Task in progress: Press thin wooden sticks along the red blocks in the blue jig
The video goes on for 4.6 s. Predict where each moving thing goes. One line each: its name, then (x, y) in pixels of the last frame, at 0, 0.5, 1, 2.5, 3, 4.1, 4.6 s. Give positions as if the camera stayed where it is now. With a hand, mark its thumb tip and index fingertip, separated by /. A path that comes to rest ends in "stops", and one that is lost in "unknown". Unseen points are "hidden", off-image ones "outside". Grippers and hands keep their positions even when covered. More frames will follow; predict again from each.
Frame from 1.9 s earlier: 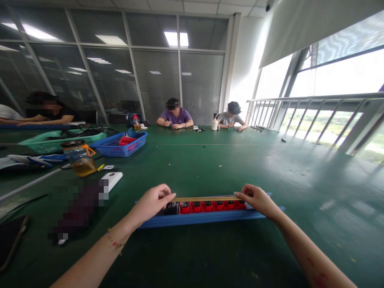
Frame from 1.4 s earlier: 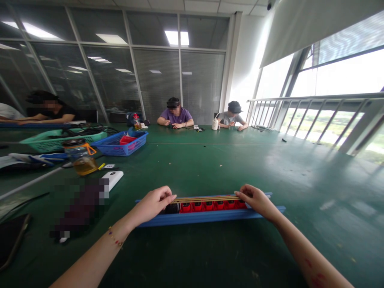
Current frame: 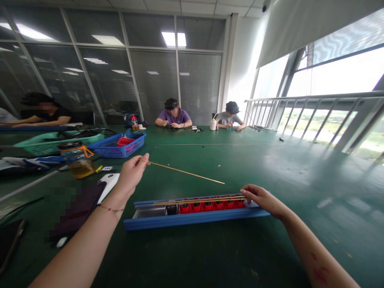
thin wooden stick: (185, 173) (195, 183) (196, 187) stops
thin wooden stick: (203, 199) (203, 199) (206, 198) (196, 188) stops
thin wooden stick: (199, 202) (199, 202) (199, 202) (199, 202) (199, 202) (185, 182) (198, 190)
left hand: (149, 157)/(149, 165) (167, 176)/(164, 180) (167, 189)/(167, 190) (168, 189)/(166, 190) (165, 201)/(166, 199) (151, 174)/(151, 174) (165, 192)/(164, 194)
right hand: (244, 192)/(241, 195) (243, 193)/(246, 203) (244, 189)/(246, 197) (231, 187)/(228, 186) (231, 187)/(229, 186) stops

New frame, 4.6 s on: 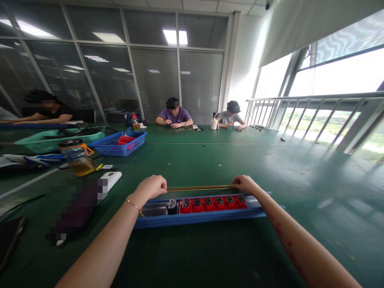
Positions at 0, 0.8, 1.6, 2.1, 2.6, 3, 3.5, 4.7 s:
thin wooden stick: (199, 186) (200, 187) (207, 186) (208, 196) (206, 196) (207, 196) (207, 196) (187, 179)
thin wooden stick: (200, 187) (200, 188) (207, 186) (207, 197) (206, 198) (206, 199) (205, 199) (203, 200)
thin wooden stick: (199, 190) (200, 188) (208, 187) (207, 199) (205, 200) (205, 200) (205, 201) (200, 202)
left hand: (166, 192)/(165, 193) (168, 189)/(175, 189) (179, 185)/(177, 189) (178, 198)/(173, 199) (176, 202)/(171, 201) (176, 203)/(172, 201) (177, 197)/(172, 200) (146, 159)/(146, 163)
right hand: (234, 186)/(233, 185) (231, 187)/(226, 187) (240, 184)/(239, 187) (240, 196)/(244, 195) (240, 196)/(242, 195) (241, 196)/(243, 195) (242, 191)/(242, 197) (244, 194)/(244, 198)

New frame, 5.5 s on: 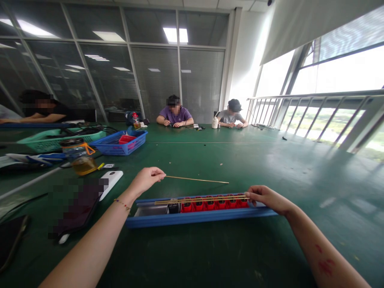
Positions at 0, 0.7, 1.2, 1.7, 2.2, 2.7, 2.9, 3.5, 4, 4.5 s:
thin wooden stick: (196, 179) (199, 184) (198, 183) (201, 183) (199, 184) (199, 184) (199, 184) (199, 184) (201, 184) (203, 183)
thin wooden stick: (204, 198) (218, 190) (224, 184) (204, 185) (199, 185) (199, 185) (199, 185) (199, 185) (201, 185) (203, 184)
thin wooden stick: (201, 201) (201, 201) (201, 201) (201, 201) (202, 201) (205, 196) (193, 185) (200, 187) (201, 186) (203, 184)
left hand: (166, 175)/(166, 176) (169, 185)/(171, 185) (169, 184)/(171, 185) (176, 183)/(171, 185) (177, 199)/(172, 199) (166, 195)/(165, 198) (150, 183)/(150, 183) (167, 188)/(168, 187) (169, 184)/(177, 183) (171, 184)/(174, 184)
right hand: (247, 194)/(249, 201) (263, 176)/(263, 185) (260, 174)/(262, 183) (234, 185)/(235, 185) (231, 186)/(232, 185) (231, 184)/(230, 184) (231, 185)/(230, 185) (230, 182)/(230, 184) (231, 183)/(230, 185) (236, 186)/(234, 186)

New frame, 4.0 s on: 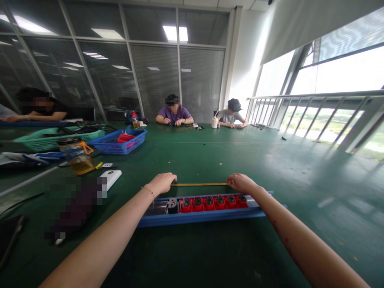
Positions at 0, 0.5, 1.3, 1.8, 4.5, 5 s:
thin wooden stick: (200, 184) (202, 184) (209, 197) (207, 199) (213, 198) (214, 192)
thin wooden stick: (200, 185) (202, 184) (209, 197) (207, 199) (204, 200) (204, 200)
thin wooden stick: (200, 186) (202, 184) (208, 196) (207, 199) (199, 201) (199, 201)
left hand: (168, 184)/(176, 183) (170, 184)/(173, 184) (175, 193)/(175, 194) (174, 194)/(172, 197) (170, 198)/(166, 203) (166, 188)/(168, 187)
right hand: (230, 183)/(229, 185) (235, 186)/(234, 186) (245, 190)/(246, 193) (240, 192)/(245, 195) unknown

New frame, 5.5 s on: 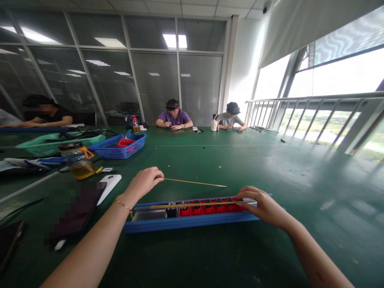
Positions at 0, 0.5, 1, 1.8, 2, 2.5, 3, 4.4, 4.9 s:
thin wooden stick: (193, 182) (197, 186) (199, 188) stops
thin wooden stick: (201, 203) (201, 203) (200, 203) (207, 201) (221, 196) (225, 189) (206, 188) (200, 190) (200, 189)
thin wooden stick: (197, 205) (197, 205) (197, 205) (197, 205) (197, 205) (197, 205) (197, 205) (214, 195) (216, 190)
left hand: (164, 178)/(163, 180) (167, 187)/(169, 189) (168, 188)/(171, 190) (168, 188)/(171, 190) (167, 188)/(171, 190) (169, 188)/(170, 190) stops
right hand: (242, 204)/(236, 200) (247, 203)/(241, 199) (246, 203)/(240, 200) (253, 198)/(252, 199) (267, 185)/(266, 187) (263, 180)/(262, 181) (239, 188)/(237, 188) (254, 185)/(257, 195) (251, 186)/(254, 192)

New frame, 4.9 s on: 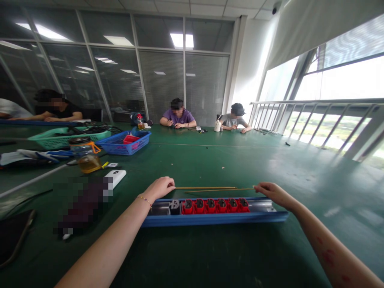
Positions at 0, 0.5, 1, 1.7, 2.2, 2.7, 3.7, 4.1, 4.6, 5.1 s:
thin wooden stick: (203, 188) (203, 188) (202, 188) (208, 182) (211, 191) (209, 198) (209, 199) (210, 196) (193, 178) (191, 175)
thin wooden stick: (204, 188) (203, 189) (202, 188) (208, 182) (211, 192) (209, 200) (208, 202) stops
thin wooden stick: (221, 190) (204, 190) (202, 189) (208, 182) (211, 193) (209, 201) (207, 203) (203, 204) stops
left hand: (176, 187)/(173, 189) (175, 189)/(174, 189) (175, 188)/(176, 190) (182, 183)/(182, 184) (184, 190)/(179, 196) (181, 198)/(175, 200) (179, 199)/(174, 203) (175, 192)/(172, 196) (156, 157)/(157, 159) (164, 162)/(164, 165)
right hand: (255, 188)/(258, 194) (235, 187)/(235, 190) (234, 187)/(229, 187) (237, 184)/(234, 184) (243, 190)/(243, 193) (239, 198)/(244, 199) (243, 197)/(245, 199) (246, 195)/(246, 200) (249, 196)/(246, 198) (250, 199)/(252, 209)

